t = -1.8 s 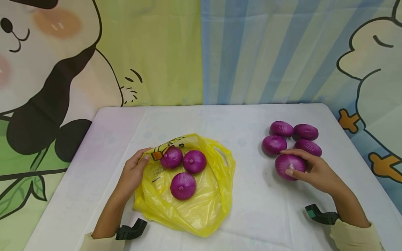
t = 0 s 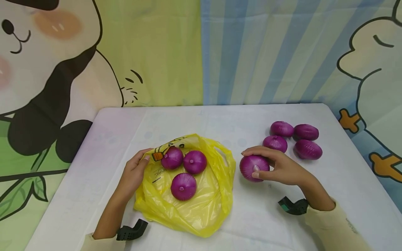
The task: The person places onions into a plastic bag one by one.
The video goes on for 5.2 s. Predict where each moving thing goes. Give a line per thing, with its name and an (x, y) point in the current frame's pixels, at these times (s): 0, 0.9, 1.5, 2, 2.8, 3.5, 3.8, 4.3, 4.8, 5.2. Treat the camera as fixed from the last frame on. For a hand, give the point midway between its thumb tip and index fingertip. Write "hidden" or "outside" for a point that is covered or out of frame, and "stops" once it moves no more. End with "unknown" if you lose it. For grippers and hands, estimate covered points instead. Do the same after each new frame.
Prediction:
purple onion: (254, 168) (229, 164) (212, 161) (198, 159) (186, 164) (180, 164) stops
right hand: (248, 166) (223, 162) (204, 159) (190, 157) (176, 162) (181, 159) (185, 156) (193, 154) (204, 152) (215, 150)

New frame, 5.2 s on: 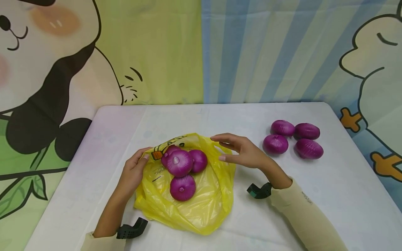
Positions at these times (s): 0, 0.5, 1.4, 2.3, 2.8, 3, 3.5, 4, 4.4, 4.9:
purple onion: (275, 144) (275, 144) (275, 144) (275, 144) (268, 146) (268, 147) (267, 147) (263, 145) (257, 146) (248, 147)
right hand: (215, 149) (228, 147) (274, 138) (281, 137) (270, 140) (268, 140) (264, 147) (259, 146) (254, 146) (245, 147)

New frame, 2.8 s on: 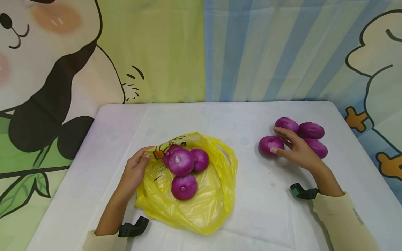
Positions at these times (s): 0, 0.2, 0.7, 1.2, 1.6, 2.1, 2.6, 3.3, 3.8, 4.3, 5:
purple onion: (271, 146) (271, 147) (269, 147) (265, 146) (259, 146) (250, 147) (239, 147) (214, 144) (202, 145) (190, 155) (182, 163)
right hand: (272, 139) (271, 139) (266, 146) (261, 145) (256, 145) (247, 147) (235, 146) (210, 144) (198, 145) (184, 155) (183, 156)

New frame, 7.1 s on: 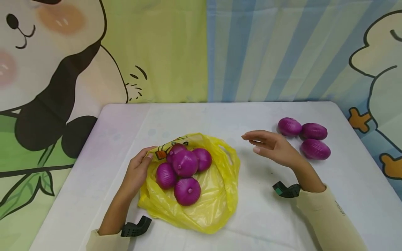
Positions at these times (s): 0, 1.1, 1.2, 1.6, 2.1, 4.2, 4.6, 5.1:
purple onion: (315, 149) (315, 149) (315, 149) (315, 149) (316, 147) hidden (290, 138) (268, 140)
right hand: (249, 142) (317, 134) (326, 132) (330, 135) (325, 137) unknown

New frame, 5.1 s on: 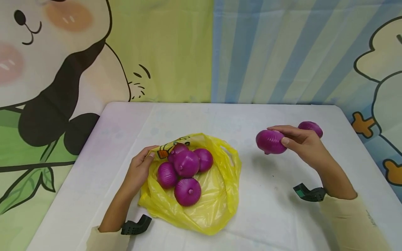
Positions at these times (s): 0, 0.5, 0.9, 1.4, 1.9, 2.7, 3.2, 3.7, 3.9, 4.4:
purple onion: (271, 142) (245, 149) (232, 150) (216, 152) (200, 156) (189, 154) (187, 152) stops
right hand: (274, 134) (248, 143) (234, 144) (217, 147) (199, 150) (188, 150) (186, 149) (194, 149) (200, 150) (216, 147)

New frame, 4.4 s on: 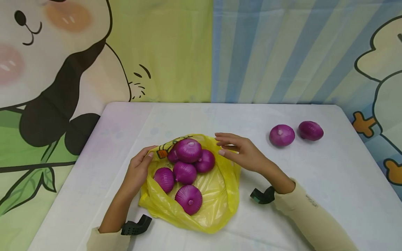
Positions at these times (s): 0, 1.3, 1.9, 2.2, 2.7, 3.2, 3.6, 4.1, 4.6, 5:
purple onion: (282, 135) (282, 135) (282, 135) (282, 135) (280, 135) (275, 137) (267, 137) (251, 134) (240, 134) (226, 138)
right hand: (217, 147) (274, 124) (284, 121) (284, 123) (276, 130) (272, 132) (264, 131) (247, 128) (237, 128) (222, 131)

